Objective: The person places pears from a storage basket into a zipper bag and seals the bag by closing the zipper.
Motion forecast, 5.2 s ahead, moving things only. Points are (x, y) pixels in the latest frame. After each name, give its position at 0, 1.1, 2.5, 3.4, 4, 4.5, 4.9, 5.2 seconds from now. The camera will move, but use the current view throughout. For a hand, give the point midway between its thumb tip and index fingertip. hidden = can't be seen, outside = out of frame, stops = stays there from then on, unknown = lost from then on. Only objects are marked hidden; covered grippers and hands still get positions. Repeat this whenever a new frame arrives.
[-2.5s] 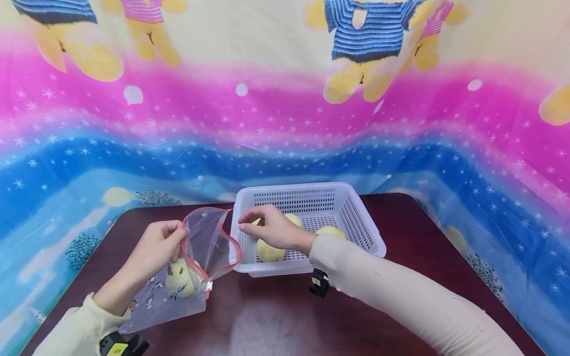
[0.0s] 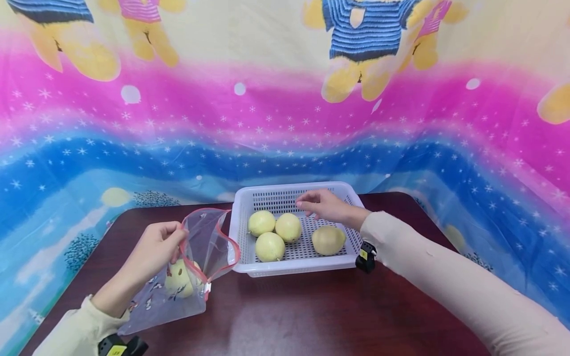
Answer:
yellow pear: (328, 239) (328, 239) (326, 239) (324, 235) (318, 227) (319, 222) (318, 217) (316, 215)
right hand: (299, 205) (319, 222) (326, 236) (327, 232) (320, 226) (320, 219) (318, 214) (318, 211)

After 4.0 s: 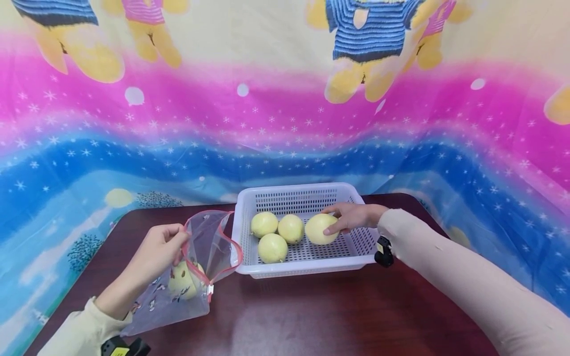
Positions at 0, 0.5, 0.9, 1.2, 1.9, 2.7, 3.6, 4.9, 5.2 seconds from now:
yellow pear: (322, 228) (321, 223) (319, 218) (318, 216) (308, 215) (294, 222) (267, 234) (241, 243) (233, 247)
right hand: (323, 227) (323, 221) (321, 215) (321, 212) (311, 212) (297, 219) (270, 232) (245, 238) (236, 243)

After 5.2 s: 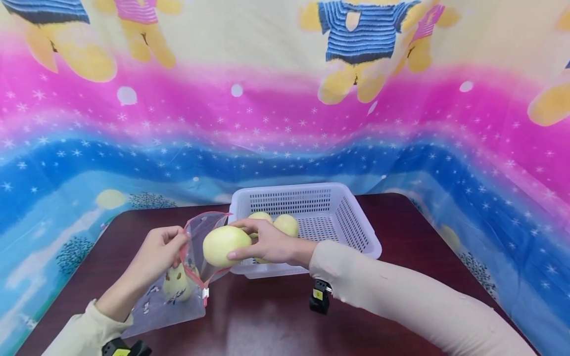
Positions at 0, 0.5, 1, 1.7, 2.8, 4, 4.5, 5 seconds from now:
yellow pear: (227, 246) (217, 252) (213, 253) (211, 255) (191, 274) stops
left hand: (189, 243) (187, 243) (186, 243) (188, 244) (174, 232) (187, 234) stops
right hand: (230, 243) (218, 249) (214, 250) (211, 252) (232, 234) (259, 219) (274, 210) (280, 206)

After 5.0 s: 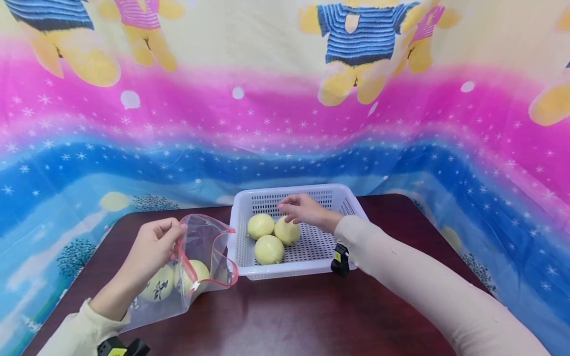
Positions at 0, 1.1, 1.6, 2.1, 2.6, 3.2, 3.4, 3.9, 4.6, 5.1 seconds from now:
right hand: (282, 207) (289, 202) (288, 211) (285, 208) (287, 213) (286, 207) (287, 201) (288, 209) (287, 223) (290, 225)

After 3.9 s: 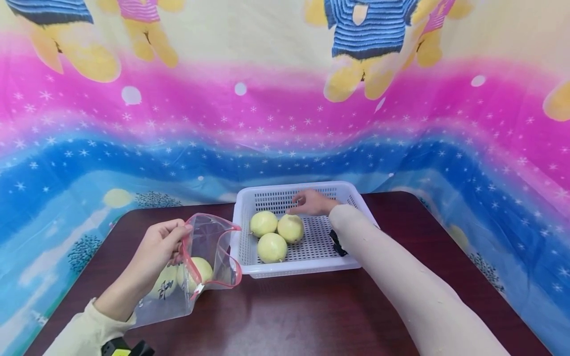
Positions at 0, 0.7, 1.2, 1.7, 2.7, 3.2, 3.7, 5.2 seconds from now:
yellow pear: (290, 227) (291, 228) (292, 228) (291, 227) (289, 213) (287, 209) (287, 208) (275, 218)
right hand: (292, 208) (290, 222) (294, 223) (295, 226) (291, 211) (291, 208) (290, 207) (277, 216)

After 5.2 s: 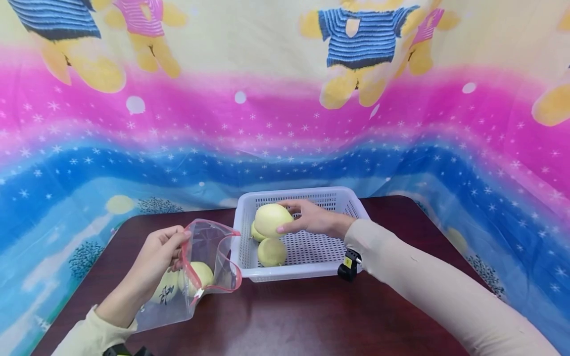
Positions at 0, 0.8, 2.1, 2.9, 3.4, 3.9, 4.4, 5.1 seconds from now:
yellow pear: (273, 221) (262, 231) (228, 260) (216, 259) stops
right hand: (276, 219) (264, 230) (230, 259) (218, 258) (215, 258) (213, 257) stops

